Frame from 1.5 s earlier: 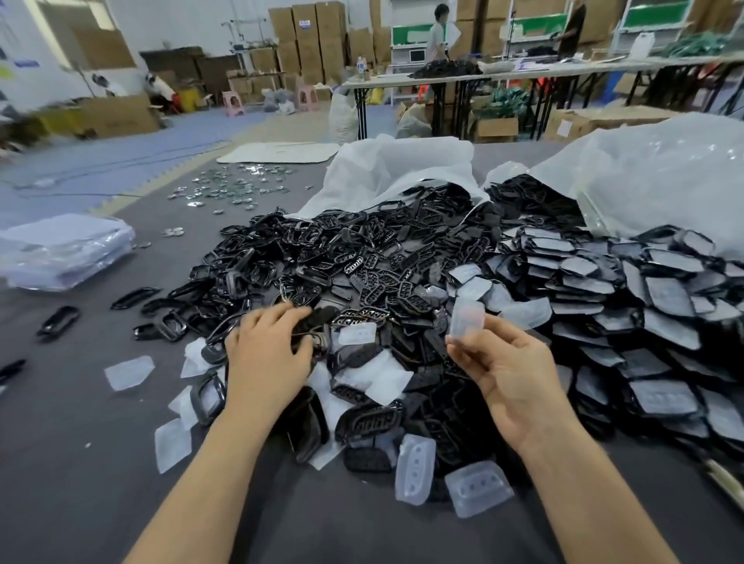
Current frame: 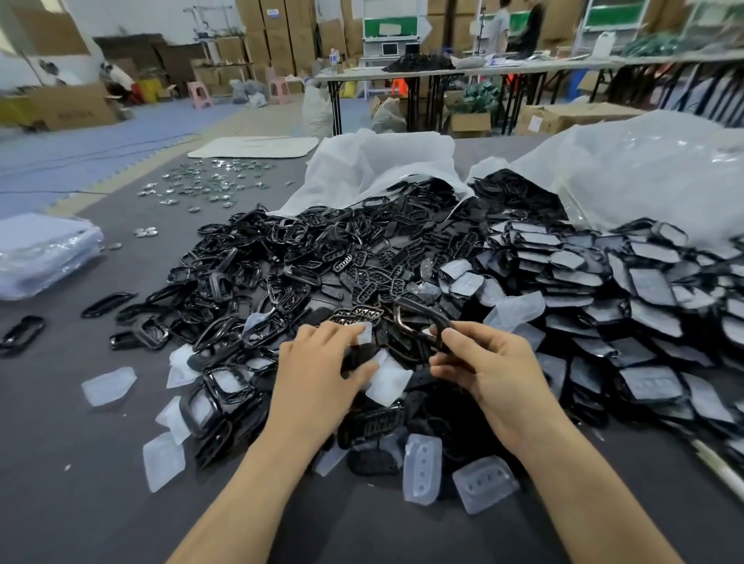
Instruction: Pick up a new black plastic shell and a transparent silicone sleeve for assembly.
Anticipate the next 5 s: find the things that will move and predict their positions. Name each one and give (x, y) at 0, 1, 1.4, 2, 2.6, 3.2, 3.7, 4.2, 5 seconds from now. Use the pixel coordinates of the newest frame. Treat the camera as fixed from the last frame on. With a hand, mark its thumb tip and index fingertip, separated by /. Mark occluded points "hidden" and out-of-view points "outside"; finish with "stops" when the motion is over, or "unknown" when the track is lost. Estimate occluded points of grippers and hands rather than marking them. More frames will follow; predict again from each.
translucent silicone sleeve: hidden (425, 313) (445, 315) (444, 311) (443, 307) (431, 328) hidden hidden hidden
glossy black plastic shell frame: (421, 320) (398, 330) (410, 347) (388, 346) (390, 378) (392, 388) (357, 367) (384, 349) (403, 356)
black plastic button insert: hidden (400, 343) (416, 344) (447, 327) (413, 338) (410, 344) (430, 332) (420, 346) (410, 353)
left hand: (375, 355)/(367, 318) (380, 320)/(407, 319) (392, 333)/(427, 333) (377, 336)/(403, 335) (381, 352)/(400, 339) (395, 346)/(406, 334) (359, 339)/(378, 314) (382, 359)/(371, 301) (402, 368)/(409, 309)
right hand: (440, 332)/(432, 333) (416, 339)/(413, 330) (428, 326)/(424, 320) (456, 322)/(458, 314) (436, 337)/(427, 339) (417, 358)/(420, 345) (434, 342)/(432, 325) (422, 345)/(423, 342) (417, 352)/(417, 348)

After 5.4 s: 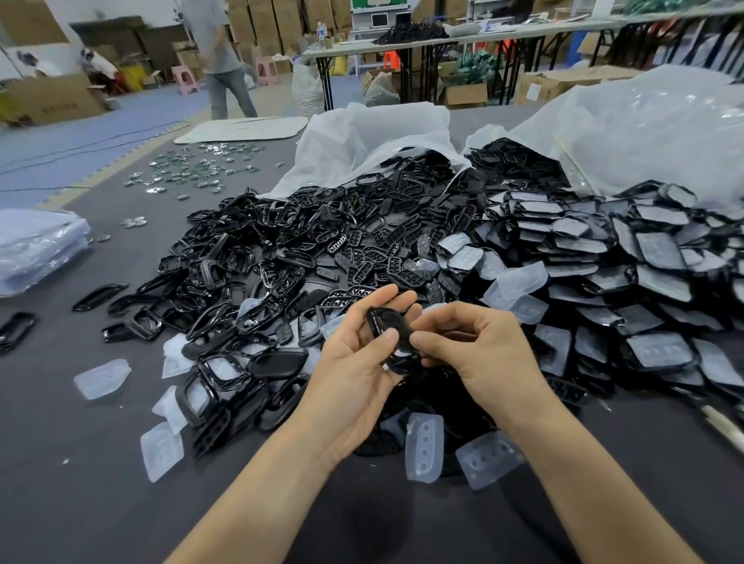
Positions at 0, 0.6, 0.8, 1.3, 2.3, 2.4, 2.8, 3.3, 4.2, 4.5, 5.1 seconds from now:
glossy black plastic shell frame: (393, 338) (390, 337) (393, 335) (393, 338) (398, 323) (398, 326) (400, 336) (392, 342) (391, 342) (392, 349) (394, 335)
black plastic button insert: (396, 331) (395, 337) (398, 332) (401, 321) (399, 316) (397, 317) (400, 329) (392, 339) (392, 339) (393, 347) (394, 334)
left hand: (396, 331)/(401, 291) (392, 330)/(397, 286) (393, 325)/(399, 288) (399, 326)/(402, 297) (395, 327)/(405, 326) (396, 322)/(400, 334) (396, 324)/(388, 339) (386, 328)/(403, 310) (390, 314)/(397, 327) (392, 317)/(391, 334) (392, 322)/(400, 317)
right hand: (406, 339)/(409, 333) (406, 339)/(399, 339) (408, 339)/(403, 336) (405, 341)/(407, 337) (403, 332)/(401, 333) (401, 335)/(400, 335) (401, 340)/(406, 345) (397, 344)/(401, 355) (398, 349)/(409, 358) (393, 350)/(404, 361) (410, 326)/(399, 341)

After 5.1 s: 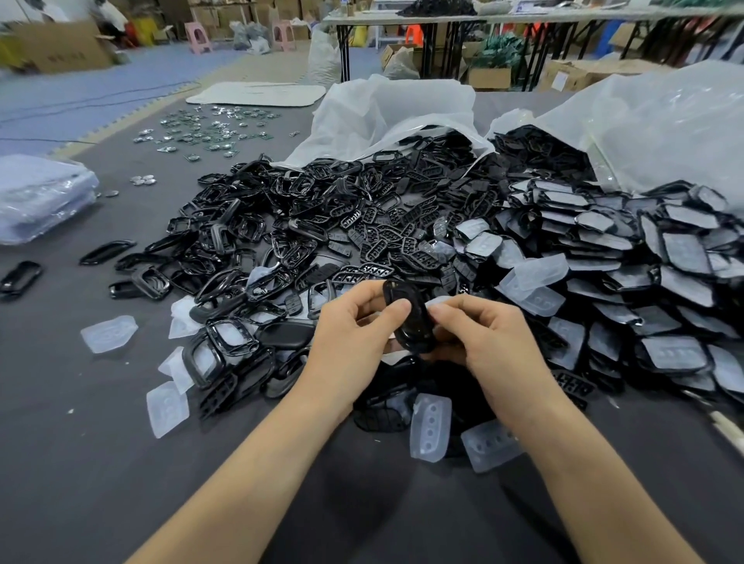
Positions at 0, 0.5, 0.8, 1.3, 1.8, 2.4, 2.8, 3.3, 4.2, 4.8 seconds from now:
translucent silicone sleeve: (438, 302) hidden hidden hidden (453, 288) (454, 291) (464, 277) (459, 271) (429, 313) (411, 327)
glossy black plastic shell frame: (409, 315) (408, 310) (403, 303) (414, 306) (419, 317) (419, 322) (416, 315) (383, 313) (391, 313) (407, 320)
black plastic button insert: (409, 314) (408, 307) (402, 301) (414, 305) (419, 314) (419, 319) (416, 312) (383, 311) (391, 311) (394, 320)
left hand: (407, 302)/(417, 297) (411, 302)/(411, 308) (406, 299)/(410, 299) (419, 306)/(416, 308) (427, 310)/(427, 319) (431, 313)/(428, 331) (417, 309)/(417, 311) (387, 299)/(399, 277) (385, 338)/(404, 278) (394, 316)/(415, 290)
right hand: (426, 307)/(415, 322) (424, 309)/(424, 323) (434, 294)/(426, 316) (443, 287)/(441, 301) (433, 297)/(421, 307) (432, 298)/(424, 308) (465, 301)/(434, 296) (457, 285)/(470, 281) (442, 300)/(446, 296) (423, 312)/(429, 309)

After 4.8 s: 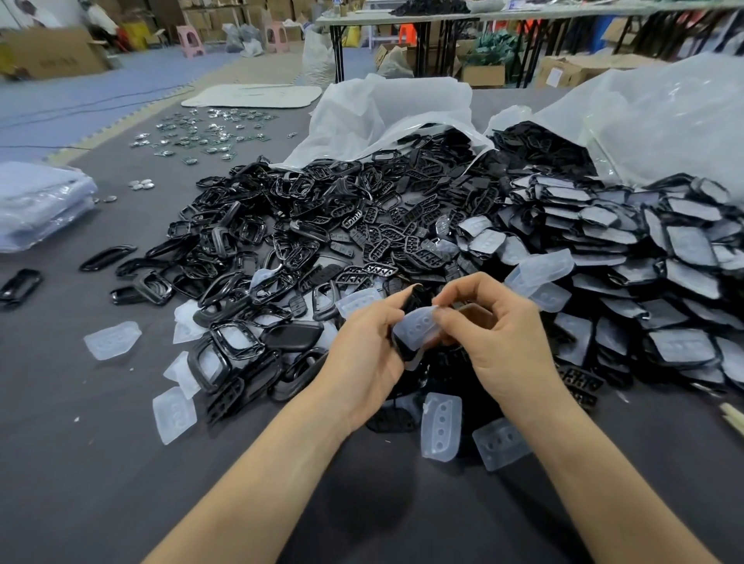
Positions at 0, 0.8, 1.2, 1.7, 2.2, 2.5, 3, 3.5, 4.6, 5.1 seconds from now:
translucent silicone sleeve: (417, 327) (439, 312) (443, 309) (407, 349) (427, 317) (421, 316) (427, 316) (422, 316) (423, 315) (415, 327)
glossy black plastic shell frame: (413, 320) (406, 327) (410, 339) (405, 313) (432, 307) (429, 300) (437, 297) (435, 296) (434, 306) (424, 315)
left hand: (399, 316)/(419, 289) (411, 303)/(430, 292) (428, 312)/(434, 326) (391, 313)/(425, 287) (415, 296)/(442, 287) (416, 295)/(439, 278) (426, 304)/(450, 281) (423, 300)/(451, 278) (425, 303)/(438, 303) (419, 310)/(422, 320)
right hand: (429, 311)/(436, 308) (448, 295)/(450, 289) (453, 293)/(458, 286) (417, 327)/(407, 322) (450, 297)/(457, 294) (443, 302)/(456, 294) (445, 298)/(475, 276) (445, 298)/(481, 268) (425, 305)/(428, 287) (417, 316)/(417, 302)

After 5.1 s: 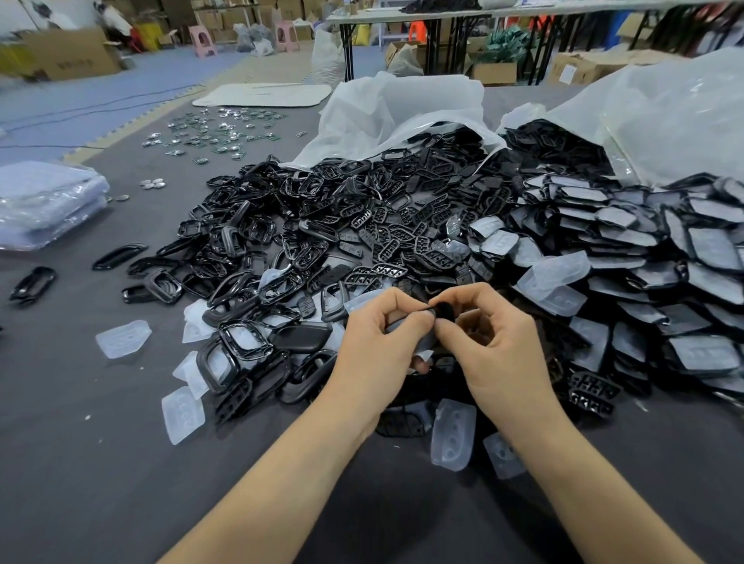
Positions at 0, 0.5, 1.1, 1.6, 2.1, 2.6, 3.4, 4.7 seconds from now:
translucent silicone sleeve: (425, 330) (435, 326) (434, 323) (442, 317) (430, 320) (433, 321) (435, 328) (445, 311)
glossy black plastic shell frame: (435, 319) (436, 322) (434, 321) (442, 314) (431, 318) (433, 318) (436, 322) (448, 308)
left hand: (430, 313)/(433, 323) (425, 309)/(441, 309) (425, 303)/(442, 314) (423, 307)/(443, 300) (417, 309)/(429, 314) (425, 307)/(431, 314) (429, 309)/(435, 317) (432, 310)/(449, 298)
right hand: (428, 319)/(427, 304) (453, 301)/(446, 302) (445, 302)/(444, 301) (457, 295)/(455, 297) (448, 299)/(448, 301) (450, 299)/(447, 300) (439, 303)/(440, 309) (459, 294)/(450, 293)

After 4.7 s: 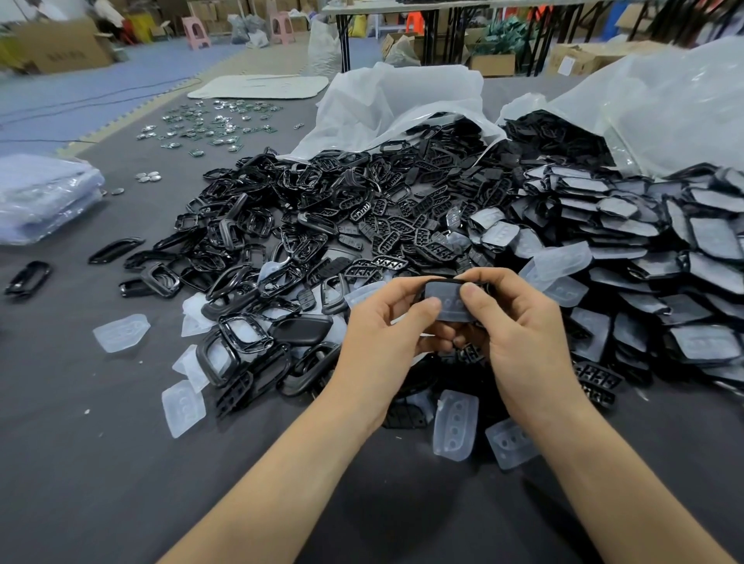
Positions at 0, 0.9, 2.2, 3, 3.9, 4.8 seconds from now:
translucent silicone sleeve: (449, 301) (442, 293) (537, 263) (534, 267) (516, 275) (507, 247)
glossy black plastic shell frame: (451, 299) (440, 297) (439, 278) (445, 283) (443, 285) (429, 288)
left hand: (435, 301)/(453, 289) (433, 296)/(430, 305) (419, 287)/(420, 290) (406, 309)/(436, 266) (428, 290)/(438, 272) (424, 295)/(433, 287)
right hand: (462, 285)/(453, 284) (464, 283)/(470, 283) (561, 266)/(589, 262) (554, 260)/(566, 257) (534, 271)/(552, 264) (443, 308)/(449, 306)

